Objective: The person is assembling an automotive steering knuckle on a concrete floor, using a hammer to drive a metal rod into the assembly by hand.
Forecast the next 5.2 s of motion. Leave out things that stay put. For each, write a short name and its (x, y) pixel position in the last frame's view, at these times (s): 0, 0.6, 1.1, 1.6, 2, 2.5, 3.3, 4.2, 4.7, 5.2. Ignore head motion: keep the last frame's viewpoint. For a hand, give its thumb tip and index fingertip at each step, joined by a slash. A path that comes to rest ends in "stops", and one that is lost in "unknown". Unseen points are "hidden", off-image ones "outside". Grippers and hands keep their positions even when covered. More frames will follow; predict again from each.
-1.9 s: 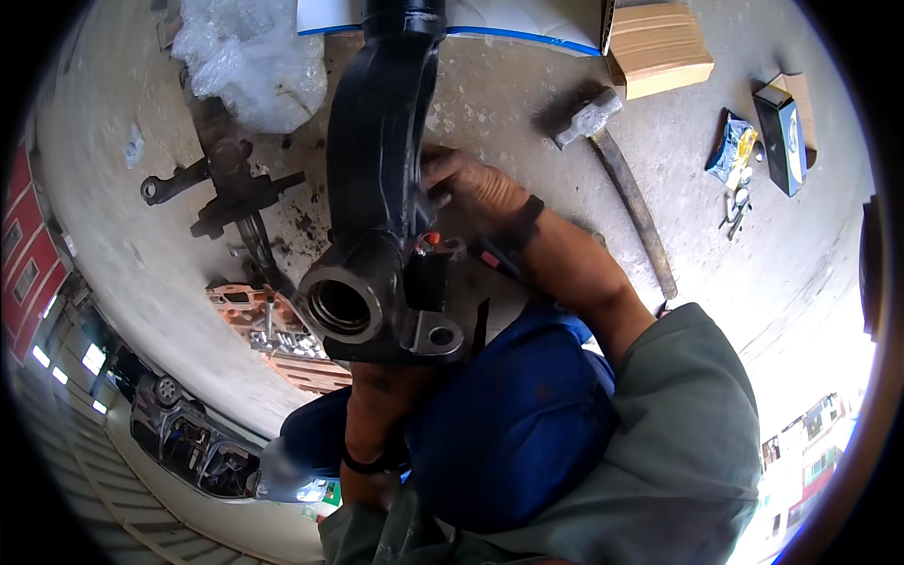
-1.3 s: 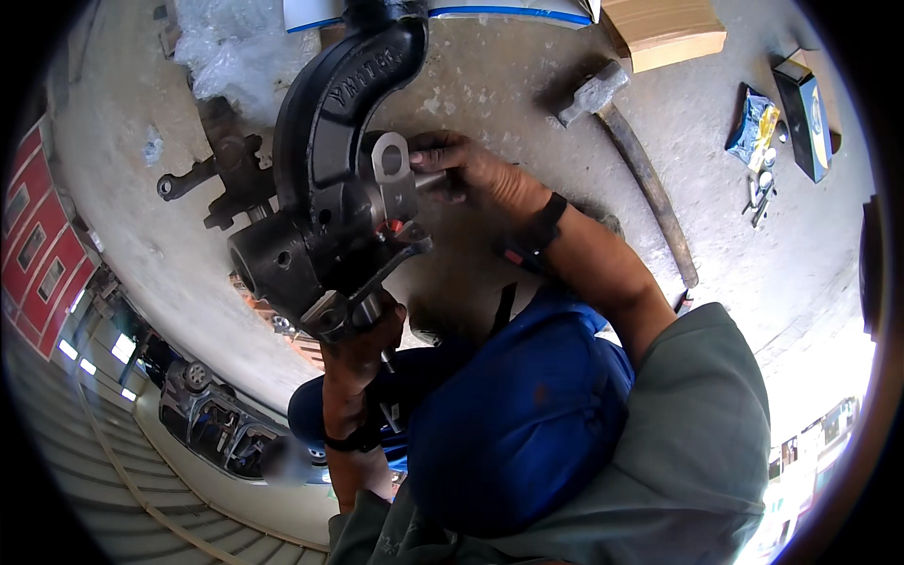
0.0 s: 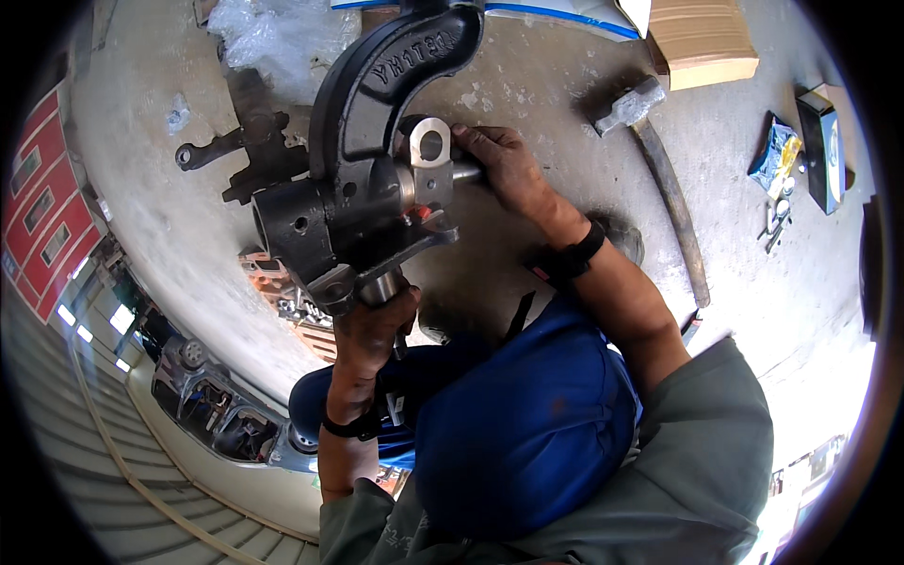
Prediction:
black axle beam with steering knuckle: (356, 205) (369, 200) (397, 180) (387, 185) (376, 192) (379, 193) (362, 190) (382, 171) (447, 174) (467, 196)
steel kingpin: (468, 171) (487, 165) (487, 162) (486, 163) (486, 163) (478, 162) (476, 161) (473, 151) hidden hidden
left hand: (414, 287)/(406, 292) (421, 290)/(420, 287) (431, 283)/(429, 280) (434, 288)/(429, 283) (427, 294)/(426, 278) (432, 291)/(427, 282) (414, 289)/(414, 271) (426, 275)/(421, 266) (471, 283)/(456, 260) (492, 300)/(485, 282)
right hand: (456, 129)/(448, 160) (478, 131)/(466, 145) (464, 136)/(451, 142) (455, 129)/(438, 143) (480, 117)/(458, 129) (476, 103)/(446, 116) (505, 89)/(459, 124) (455, 121)/(437, 136) (442, 154)/(429, 152) (479, 186)/(440, 161)

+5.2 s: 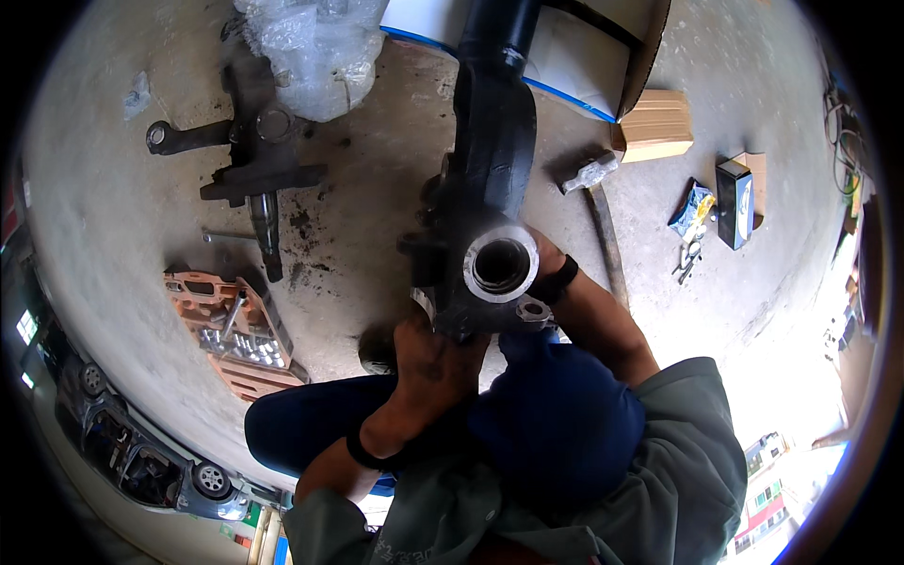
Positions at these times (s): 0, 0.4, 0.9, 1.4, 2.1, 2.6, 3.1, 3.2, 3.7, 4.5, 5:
black axle beam with steering knuckle: (477, 233) (483, 240) (468, 235) (457, 231) (474, 219) (480, 217) (476, 230) (475, 231) (464, 229) (479, 232) (468, 269)
left hand: (490, 322)/(489, 306) (484, 327)/(492, 317) (469, 323)/(478, 299) (400, 283)/(425, 267) (417, 268)/(458, 238) (444, 235)/(456, 217) (461, 224)/(464, 193) (456, 219)/(461, 188) (429, 202)/(452, 183) (418, 217)/(449, 213) (407, 231)/(436, 232)
right hand: (491, 225)/(451, 200) (481, 219)/(449, 206) (465, 194)/(434, 191) (478, 213)/(442, 197) (477, 216)/(456, 187) (492, 218)/(469, 206) (477, 237)/(472, 196) (466, 230)/(464, 185) (448, 227)/(443, 192) (493, 276)/(485, 243) (483, 275)/(482, 248)

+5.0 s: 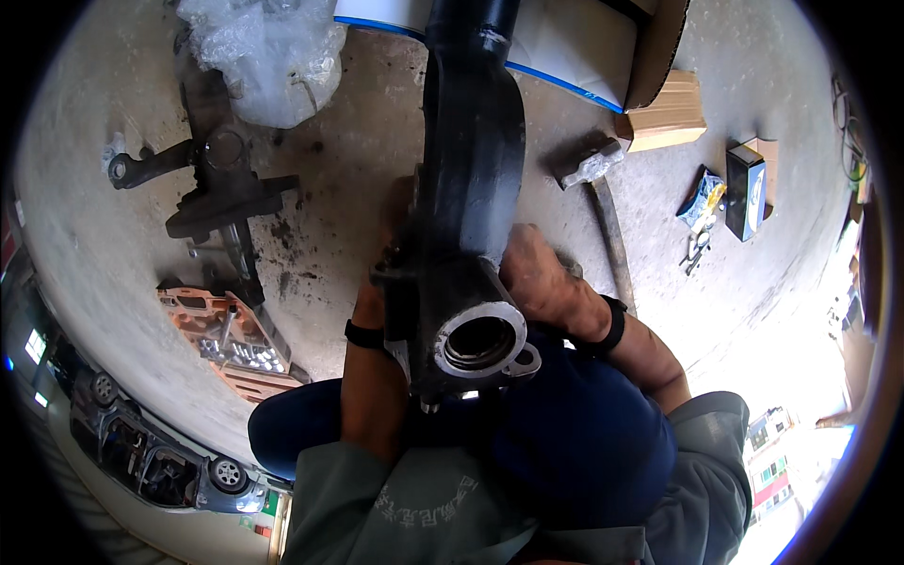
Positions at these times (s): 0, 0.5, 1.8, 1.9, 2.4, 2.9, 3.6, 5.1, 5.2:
black axle beam with steering knuckle: (459, 275) (485, 266) (560, 169) (556, 171) (514, 151) (495, 162) (511, 172) (539, 186) (542, 188)
wooden-handled hammer: (609, 222) (609, 222) (609, 222) (609, 222) (528, 237) (534, 239) (542, 241) (631, 291) (629, 287)
left hand: (393, 234)/(424, 233) (418, 251)/(448, 257) (443, 169)/(459, 164) (442, 169)/(458, 157) (407, 137)/(448, 139) (393, 158)/(449, 150) (426, 166)/(464, 151) (423, 152)/(421, 164) (418, 150)/(415, 159)
right hand: (473, 286)/(472, 255) (468, 280)/(476, 260) (587, 253)/(608, 208) (609, 227)/(630, 198) (527, 238)/(534, 219) (464, 210)/(457, 187) (544, 246)/(551, 235) (589, 282)/(598, 253) (586, 277)/(594, 249)

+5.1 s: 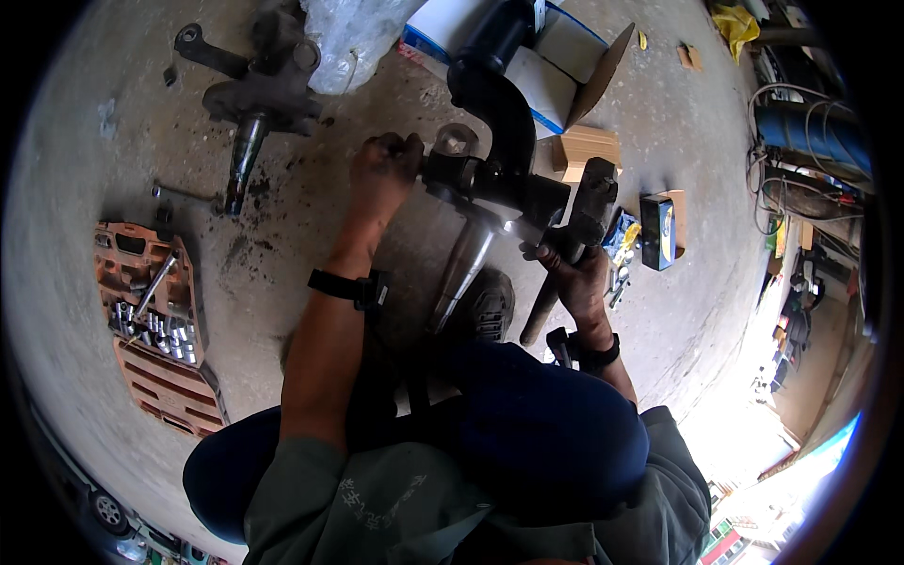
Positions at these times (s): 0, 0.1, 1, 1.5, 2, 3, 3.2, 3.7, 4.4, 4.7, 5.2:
black axle beam with steering knuckle: (497, 181) (499, 183) (501, 180) (508, 182) (498, 183) (503, 176) (553, 182) (496, 179) (519, 181) (515, 186) (503, 177)
steel kingpin: (414, 162) (417, 162) (379, 164) (371, 164) (368, 168) (343, 184) stops
wooden-handled hammer: (576, 233) (573, 238) (403, 92) (344, 116) (347, 122) (345, 112) (354, 101) (348, 109) (390, 125) (367, 123) (458, 112)
left hand: (418, 137)/(407, 154) (413, 135)/(404, 149) (422, 155)/(429, 144) (451, 158)/(464, 149) (453, 173)/(459, 154) (504, 220)/(483, 176) (544, 231)/(510, 182) (495, 216)/(460, 179) (523, 239)/(519, 247) (524, 236)/(515, 247) (489, 222)/(492, 223)
right hand: (538, 247)/(542, 231) (534, 249)/(538, 234) (440, 99)/(459, 69) (382, 112)/(389, 106) (376, 118)/(370, 113) (389, 107)/(383, 101) (396, 90)/(386, 80) (378, 94)/(374, 88) (403, 116)/(401, 110) (392, 108)/(388, 103) (501, 118)/(502, 97)

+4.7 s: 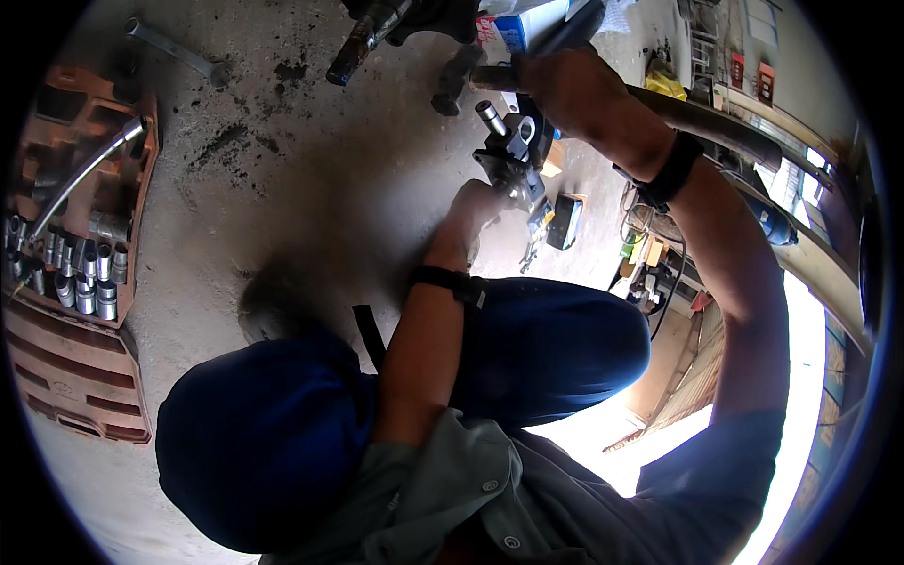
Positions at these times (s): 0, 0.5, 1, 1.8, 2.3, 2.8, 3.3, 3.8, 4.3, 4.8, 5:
steel kingpin: (492, 119) (492, 119) (513, 127) hidden hidden hidden hidden hidden hidden hidden hidden
wooden-handled hammer: (525, 81) (584, 114) (535, 221) (517, 239) stops
small tan paper-wrapped stick: hidden hidden hidden (495, 349) (495, 349) (495, 349) (464, 360) (480, 324) (518, 309) (515, 300) (515, 300)
left hand: (519, 203)/(500, 210) (499, 184)/(491, 185) (458, 115)/(474, 99) (426, 112)/(423, 106) (408, 107)/(415, 102) (423, 92)/(428, 82) (422, 97)/(427, 91) (396, 85)/(393, 70) (366, 72)/(361, 60) (374, 80)/(374, 69) (377, 73)/(380, 62)
right hand: (537, 80)/(529, 72) (597, 129)/(601, 117) (529, 235)/(535, 234) (523, 190)/(502, 175) (484, 238)/(498, 224) (509, 301)/(516, 298) (473, 347)/(476, 351) (480, 333)/(480, 324) (503, 285)/(508, 274) (475, 227)/(484, 218) (511, 213)/(507, 204)

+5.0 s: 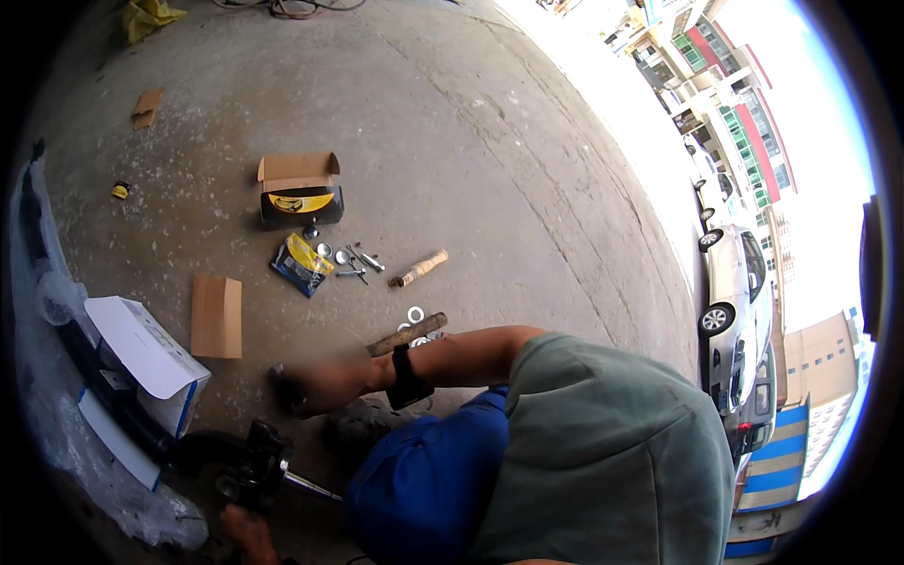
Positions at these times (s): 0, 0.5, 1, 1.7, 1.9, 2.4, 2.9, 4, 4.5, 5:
black axle beam with steering knuckle: (251, 463) (250, 462) (250, 445) (234, 404) (234, 394) (246, 421) (253, 440) (257, 471) stops
steel kingpin: hidden hidden (239, 473) (238, 506) (238, 517) stops
chrome socket extension bar: outside outside outside outside outside outside outside (292, 391) (290, 388) (280, 405)
left hand: (244, 505)/(236, 503) (258, 507)/(245, 496) (177, 481)/(199, 458) (241, 520)/(230, 518) outside outside outside (309, 353)/(294, 343) (311, 344)/(291, 334) (317, 382)/(287, 365)
right hand: (303, 413)/(295, 395) (282, 421)/(271, 405) (238, 376)/(241, 386) (221, 368)/(230, 358) (221, 356)/(226, 348) (216, 373)/(231, 371) (221, 405)/(237, 385) (311, 335)/(313, 348) (304, 322)/(306, 335) (292, 347)/(299, 357)

